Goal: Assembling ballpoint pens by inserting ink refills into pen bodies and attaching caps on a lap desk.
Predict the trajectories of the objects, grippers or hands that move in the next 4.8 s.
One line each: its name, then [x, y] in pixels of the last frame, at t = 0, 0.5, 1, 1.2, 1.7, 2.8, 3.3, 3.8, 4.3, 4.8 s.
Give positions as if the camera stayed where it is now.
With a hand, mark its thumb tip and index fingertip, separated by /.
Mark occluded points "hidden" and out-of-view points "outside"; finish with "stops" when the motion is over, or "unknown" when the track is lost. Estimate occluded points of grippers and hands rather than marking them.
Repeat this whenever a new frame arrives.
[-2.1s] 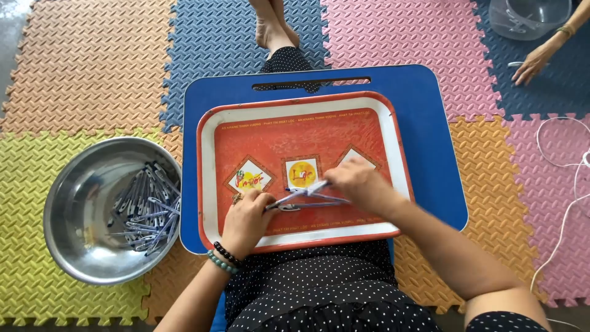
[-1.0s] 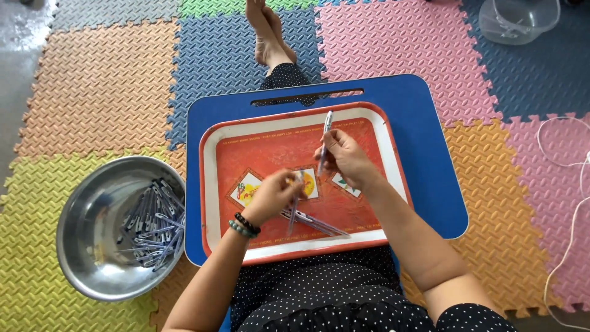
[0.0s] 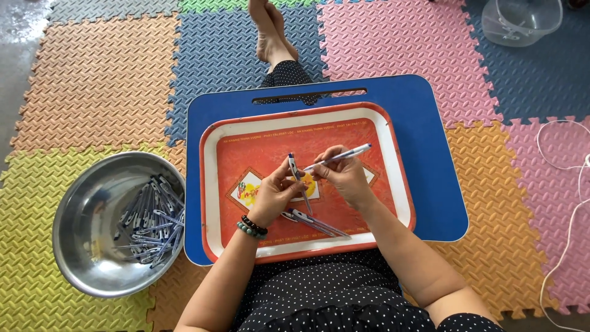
clear pen with white clip: [300, 182] [301, 185] [300, 184] [299, 185] [270, 171] [303, 213] [291, 204] [277, 199] [274, 204] [278, 180]
clear pen with white clip: [337, 158] [330, 168] [323, 180] [338, 167] [312, 201] [325, 210] stops
thin blue ink refill: hidden hidden hidden hidden hidden hidden hidden [298, 174] [304, 164] [336, 140]
short blue pen plunger: hidden hidden hidden hidden hidden [332, 144] [318, 175] [301, 130] stops
left hand: [301, 183]/[289, 153] [303, 184]/[291, 155] [303, 184]/[292, 156] [302, 185]/[291, 157] [268, 167]/[260, 147] [307, 210]/[311, 183] [292, 183]/[295, 172] [279, 179]/[287, 177] [278, 181]/[285, 176] [268, 161]/[272, 159]
right hand: [315, 165]/[326, 159] [305, 174]/[312, 170] [301, 178]/[304, 176] [310, 170]/[316, 159] [314, 222]/[316, 195] [340, 123]/[337, 131] [312, 148]/[305, 149] [303, 169]/[300, 162] [308, 162]/[300, 161] [339, 138]/[337, 135]

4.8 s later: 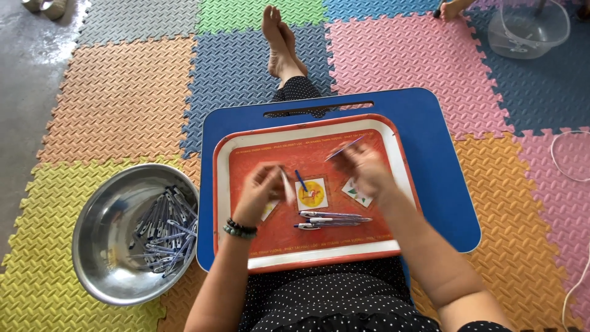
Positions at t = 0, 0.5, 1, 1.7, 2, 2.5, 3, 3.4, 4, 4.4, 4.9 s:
clear pen with white clip: [287, 186] [253, 149] stops
clear pen with white clip: [330, 214] [330, 214] [326, 214] [308, 194] [306, 188] [308, 190] [308, 193] stops
thin blue ink refill: [344, 148] [391, 126] [308, 169] [341, 135] [336, 155] [334, 169] [333, 174] [337, 177] [336, 181] stops
left hand: [277, 169]/[281, 167] [244, 154]/[234, 146] [315, 226]/[314, 215] [299, 184]/[298, 183] [294, 170]/[299, 166] [304, 194]/[302, 170] [303, 195]/[302, 171] [303, 194]/[304, 172] [300, 186]/[301, 172] [302, 189]/[304, 175] [303, 191]/[303, 172]
right hand: [346, 146]/[344, 144] [391, 123]/[392, 123] [313, 181]/[309, 171] [337, 130]/[333, 134] [320, 165]/[324, 156] [310, 177]/[316, 171] [309, 182]/[313, 176] [316, 180]/[322, 177] [311, 186]/[319, 182] [310, 187]/[319, 183] [307, 189]/[314, 185]

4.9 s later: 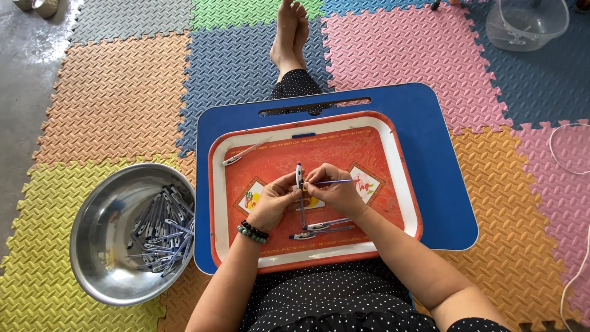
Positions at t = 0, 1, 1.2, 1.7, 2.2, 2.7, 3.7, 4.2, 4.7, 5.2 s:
clear pen with white clip: [301, 195] [306, 200] [305, 199] [301, 192] [301, 191] [302, 190] [302, 192] [309, 206] [304, 212] [301, 207]
thin blue ink refill: [331, 182] [344, 165] [344, 164] [327, 177] [327, 177] [324, 185] [306, 144] stops
thin blue ink refill: hidden hidden hidden hidden hidden hidden hidden hidden [322, 167] [312, 155]
short blue pen plunger: hidden hidden hidden hidden hidden hidden [303, 160] [319, 168] [339, 147] [351, 138]
left hand: [300, 190]/[300, 171] [306, 198]/[310, 180] [305, 197]/[310, 180] [300, 188]/[299, 169] [300, 186]/[298, 169] [302, 187]/[297, 169] [301, 189]/[300, 171] [309, 202]/[312, 185] [305, 206]/[310, 175] [300, 199]/[302, 170]
right hand: [303, 187]/[310, 183] [312, 167]/[316, 174] [313, 166]/[317, 174] [301, 182]/[308, 176] [301, 183]/[307, 179] [301, 187]/[307, 184] [304, 153]/[308, 164] [323, 150]/[319, 155] [352, 131]/[347, 134] [363, 127]/[365, 128]

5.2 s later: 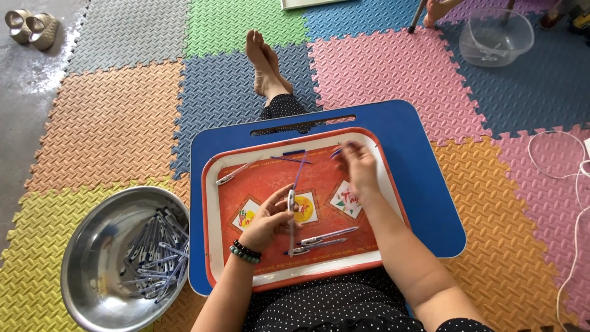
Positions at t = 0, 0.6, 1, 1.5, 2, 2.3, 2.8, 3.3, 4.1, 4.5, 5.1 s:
clear pen with white clip: [291, 221] [294, 220] [288, 221] [258, 183] [244, 173] [242, 169] stops
clear pen with white clip: [328, 235] [328, 235] [328, 235] [328, 235] [328, 235] [328, 235] [328, 235] [324, 234] [287, 200] stops
thin blue ink refill: [301, 170] [299, 169] [308, 167] [352, 142] [380, 130] [378, 130] [380, 131] [385, 137] [302, 183] [309, 180] [306, 185]
short blue pen plunger: [337, 152] [325, 162] [317, 169] [304, 179] stops
left hand: [291, 214]/[291, 185] [294, 213]/[291, 183] [289, 207]/[293, 193] [248, 182]/[250, 176] [243, 186]/[226, 169] [239, 174]/[237, 162] [309, 233]/[308, 229] [308, 229]/[309, 230] [280, 182]/[280, 177] stops
right hand: [348, 142]/[350, 142] [293, 183]/[293, 182] [302, 176]/[303, 177] [340, 143]/[344, 146] [367, 134]/[370, 135] [369, 133]/[373, 134] [369, 138]/[375, 139] [372, 142]/[377, 144] [288, 198]/[291, 191] [291, 192]/[295, 186] [287, 194]/[290, 187]

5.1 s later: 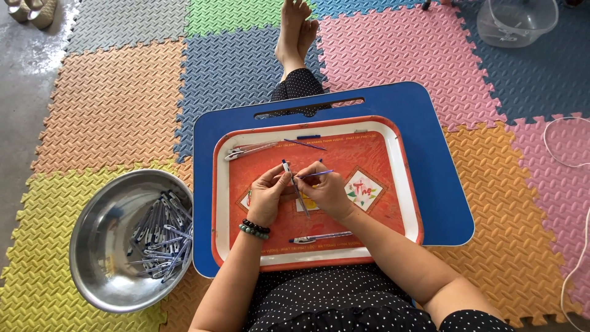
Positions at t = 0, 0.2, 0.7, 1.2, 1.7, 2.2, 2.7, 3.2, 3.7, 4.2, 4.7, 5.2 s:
clear pen with white clip: [295, 186] [296, 186] [295, 193] [303, 206] [303, 216] [298, 209] [294, 210] [254, 165] [257, 156] stops
clear pen with white clip: [321, 237] [321, 237] [321, 237] [321, 237] [321, 237] [321, 237] [321, 237] [321, 237] [321, 237] [323, 237] [312, 187] [297, 191]
thin blue ink refill: [315, 174] [312, 187] [311, 152] [319, 157] stops
thin blue ink refill: hidden hidden hidden hidden [319, 173] [309, 161] [321, 158] [382, 128] [387, 127] [390, 126] [360, 138] [323, 161]
short blue pen plunger: hidden hidden hidden hidden [341, 148] [307, 166] [301, 167] stops
left hand: [286, 172]/[285, 164] [288, 173]/[287, 165] [288, 174]/[290, 168] [302, 187]/[306, 180] [308, 199]/[312, 187] [298, 185]/[302, 172] [297, 184]/[301, 178] [231, 161]/[225, 156] [254, 167]/[246, 156] [308, 245]/[309, 238] [302, 186]/[300, 179] [300, 189]/[288, 164]
right hand: [294, 182]/[298, 176] [294, 184]/[296, 180] [320, 157]/[318, 144] [303, 168]/[308, 174] [354, 136]/[346, 138] [317, 158]/[312, 161] [322, 155]/[320, 160] [377, 124]/[381, 128] [382, 126]/[384, 129] [383, 126]/[386, 125] [353, 138]/[354, 135] [302, 173]/[308, 165]

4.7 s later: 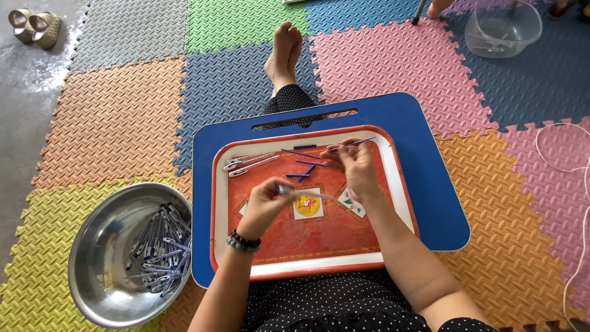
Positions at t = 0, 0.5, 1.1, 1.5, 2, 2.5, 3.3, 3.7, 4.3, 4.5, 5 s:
clear pen with white clip: [306, 194] [292, 199] [293, 196] [294, 196] [294, 195] [296, 199] [304, 223] [299, 215] [297, 217] [296, 214] [258, 174]
thin blue ink refill: [351, 145] [315, 168] [312, 174] [311, 180] [306, 193] [299, 163] stops
thin blue ink refill: hidden hidden hidden hidden hidden hidden [318, 179] [302, 169] [315, 165] [325, 160] [371, 135]
short blue pen plunger: hidden hidden hidden hidden hidden hidden [336, 151] [334, 163] [330, 183] [329, 190] [329, 190]
left hand: [298, 194]/[295, 187] [296, 197]/[283, 173] [294, 195]/[283, 172] [295, 196]/[283, 173] [295, 194]/[282, 174] [297, 198]/[291, 179] [307, 220]/[309, 190] [301, 210]/[299, 180] [301, 209]/[300, 185] [301, 207]/[301, 185] [258, 177]/[266, 167]
right hand: [345, 146]/[346, 143] [297, 180]/[302, 173] [291, 186]/[295, 181] [293, 190]/[296, 184] [292, 194]/[294, 190] [309, 171]/[309, 158] [350, 141]/[343, 142] [312, 162]/[308, 165] [312, 164]/[314, 169] [324, 154]/[326, 159] [364, 137]/[369, 138]

